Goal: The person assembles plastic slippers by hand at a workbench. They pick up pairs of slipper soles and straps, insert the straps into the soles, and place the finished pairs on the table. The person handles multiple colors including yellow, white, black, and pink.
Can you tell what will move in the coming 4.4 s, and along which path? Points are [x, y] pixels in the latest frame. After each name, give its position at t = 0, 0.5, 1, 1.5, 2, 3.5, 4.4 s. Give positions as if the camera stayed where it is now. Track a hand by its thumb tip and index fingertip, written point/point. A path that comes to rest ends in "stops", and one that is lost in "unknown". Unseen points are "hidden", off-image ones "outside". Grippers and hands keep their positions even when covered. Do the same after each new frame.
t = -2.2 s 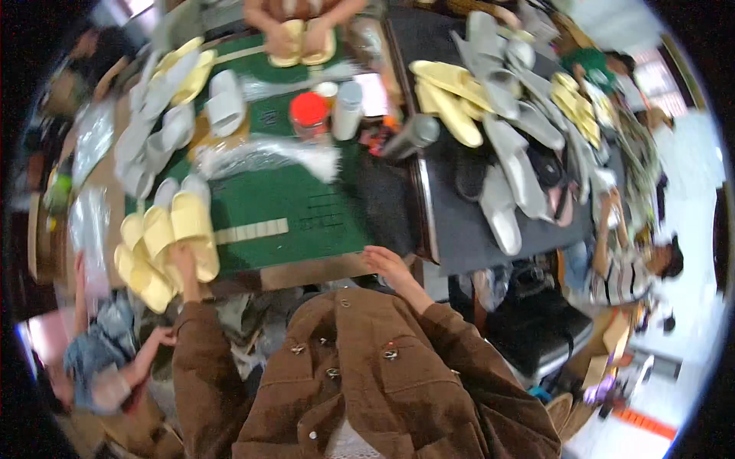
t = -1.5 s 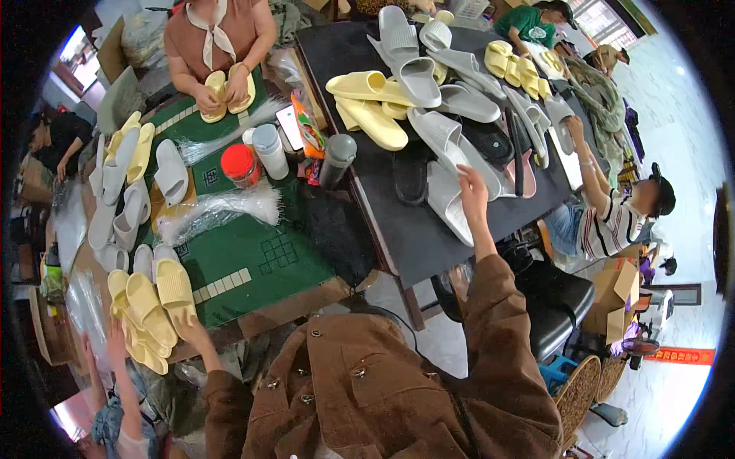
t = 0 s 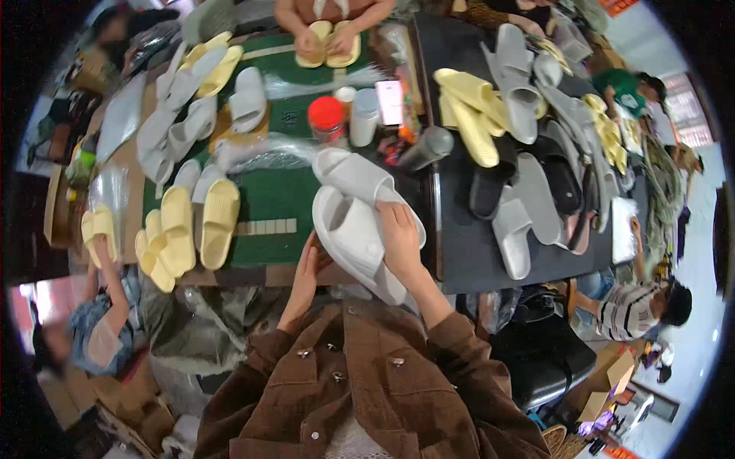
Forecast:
light gray slipper: [351, 241] [302, 258] [274, 238] [285, 233] [285, 239] [132, 231] [143, 244]
light gray slipper: [365, 186] [322, 217] [328, 223] [328, 235] [326, 240] [160, 226] [160, 229]
left hand: [311, 249]/[315, 234] [310, 264]/[274, 244] [270, 247]/[253, 229] [273, 258]/[268, 233] [325, 266]/[323, 252] [155, 239]/[153, 231] [309, 272]/[311, 263]
right hand: [388, 230]/[380, 207] [341, 254]/[339, 232] [345, 230]/[354, 203] [347, 241]/[354, 219] [357, 255]/[362, 239] [393, 259]/[391, 250] [519, 227]/[519, 214]

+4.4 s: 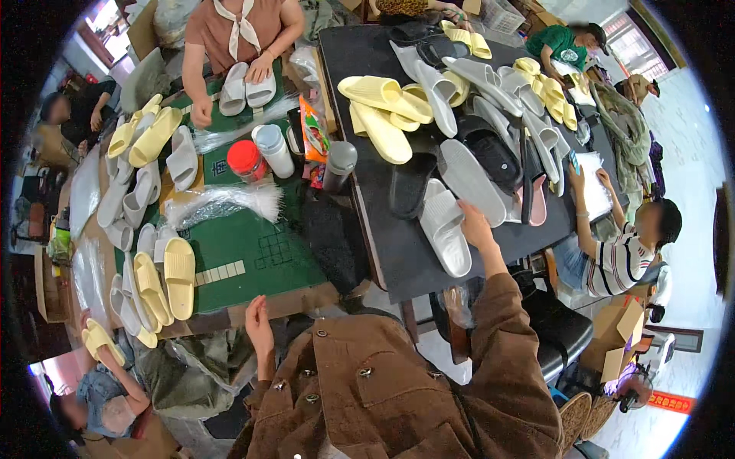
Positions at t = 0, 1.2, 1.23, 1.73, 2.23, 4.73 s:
black slipper: [411, 184] [411, 184] [411, 184] [437, 181] [243, 275] [234, 279]
black slipper: [491, 155] [471, 167] [474, 166] [500, 165] [281, 227] [278, 272]
left hand: [262, 306]/[263, 297] [273, 304]/[272, 295] [272, 304]/[271, 296] [271, 303]/[274, 293] [244, 307]/[233, 292] [267, 296]/[264, 287]
right hand: [466, 216]/[462, 202] [437, 168]/[451, 137] [437, 167]/[448, 136] [477, 184]/[476, 153] [274, 255]/[249, 235] unknown

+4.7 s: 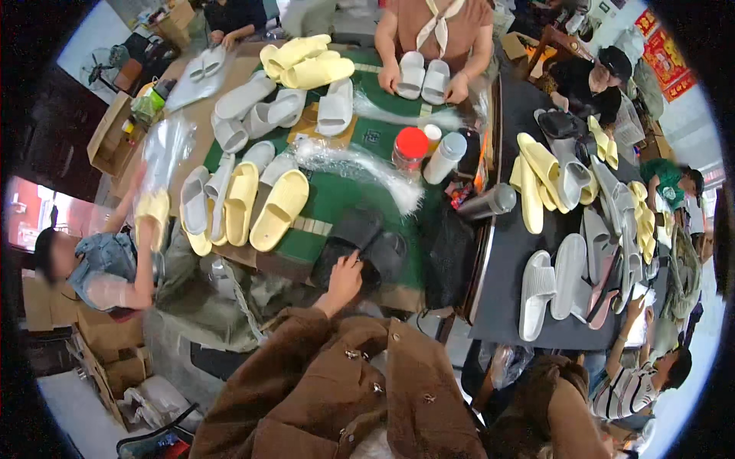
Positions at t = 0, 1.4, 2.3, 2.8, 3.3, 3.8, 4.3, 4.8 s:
yellow slipper: [279, 209] [279, 209] [279, 209] [280, 210] [266, 184] [271, 204] stops
black slipper: [346, 243] [285, 232] [180, 193] [201, 183] stops
black slipper: [382, 259] [329, 240] [213, 195] stops
light gray ribbed slipper: [567, 275] [567, 275] [567, 275] [567, 275] [567, 275] [567, 275] [559, 266] [546, 282]
left hand: [357, 275]/[360, 265] [311, 256]/[308, 251] [204, 197]/[201, 195] [296, 230]/[306, 221] [271, 211]/[276, 200] [320, 241]/[323, 232] [370, 279]/[374, 270] [430, 285]/[438, 270]

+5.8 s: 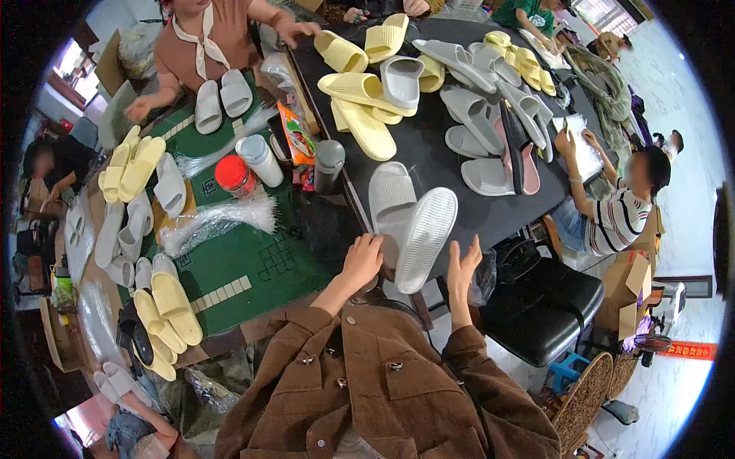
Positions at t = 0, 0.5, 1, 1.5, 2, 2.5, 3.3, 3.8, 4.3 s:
light gray ribbed slipper: [392, 211] [393, 214] [391, 221] [383, 223] [376, 221] [348, 229] [213, 308] [210, 296] [210, 296]
light gray ribbed slipper: [426, 239] [441, 232] [444, 227] [424, 218] [415, 229] [393, 242] [241, 293] [237, 289] [223, 274]
left hand: [379, 255]/[383, 237] [383, 254]/[383, 238] [374, 261]/[379, 243] [366, 258]/[375, 248] [395, 260]/[404, 239] [381, 265]/[376, 244] [239, 302]/[232, 298] [259, 329]/[249, 318] [266, 276]/[261, 264]
right hand: [451, 244]/[476, 236] [448, 235]/[463, 220] [439, 241]/[451, 227] [403, 220]/[414, 217] [435, 228]/[439, 218] [419, 254]/[421, 247] [338, 254]/[331, 253] [285, 212]/[290, 209] [281, 214]/[287, 211]

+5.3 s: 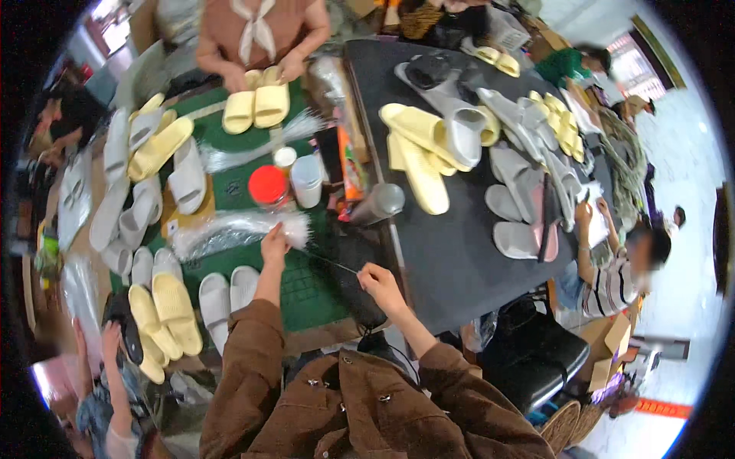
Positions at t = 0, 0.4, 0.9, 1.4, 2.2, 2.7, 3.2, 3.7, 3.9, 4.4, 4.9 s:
thin clear plastic tie: [334, 264] [356, 279] [375, 267] [428, 284] [448, 275] [466, 267] [457, 273] [490, 223] [505, 249] hidden hidden
thin clear plastic tie: hidden hidden hidden hidden hidden hidden [414, 320] [413, 306] [393, 310] hidden hidden
left hand: [283, 236]/[280, 221] [274, 228]/[273, 220] [261, 230]/[262, 228] [246, 232]/[246, 233] [414, 342]/[427, 321] [392, 334]/[396, 330] [389, 331]/[393, 325] [376, 324]/[382, 318] [357, 312]/[365, 312] [276, 324]/[280, 326] [284, 332]/[286, 334]
right hand: [358, 276]/[363, 283] [388, 290]/[387, 291] [396, 287]/[396, 292] [442, 299]/[439, 302] [446, 351]/[447, 350] [489, 315]/[479, 306] [431, 308]/[424, 309] [487, 261]/[480, 261] [487, 269]/[482, 266] [457, 292]/[453, 272] [461, 257]/[457, 228]

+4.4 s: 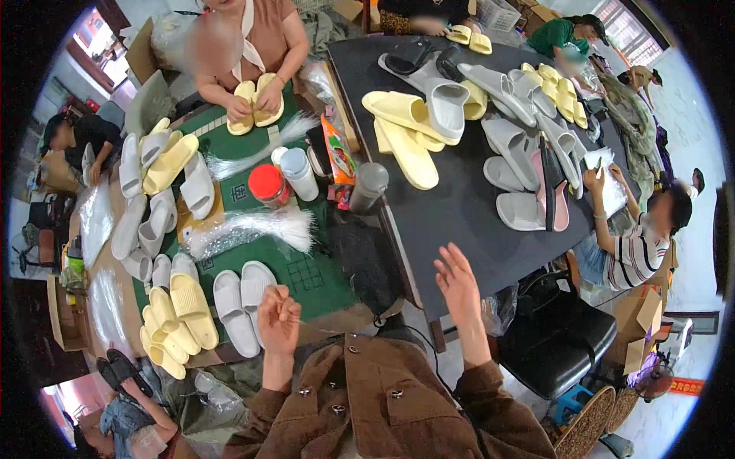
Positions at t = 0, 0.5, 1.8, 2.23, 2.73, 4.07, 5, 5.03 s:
left hand: [270, 300]/[275, 302] [279, 309]/[283, 312] [293, 313]/[295, 319] [333, 305]/[335, 306] [332, 317]/[338, 319] [328, 322]/[332, 317] [323, 316]/[329, 312] [323, 315]/[329, 312]
right hand: [455, 265]/[451, 246] [456, 229]/[451, 201] [426, 208]/[411, 193] [358, 310]/[349, 302] [370, 297]/[362, 304] [376, 296]/[366, 296] stops

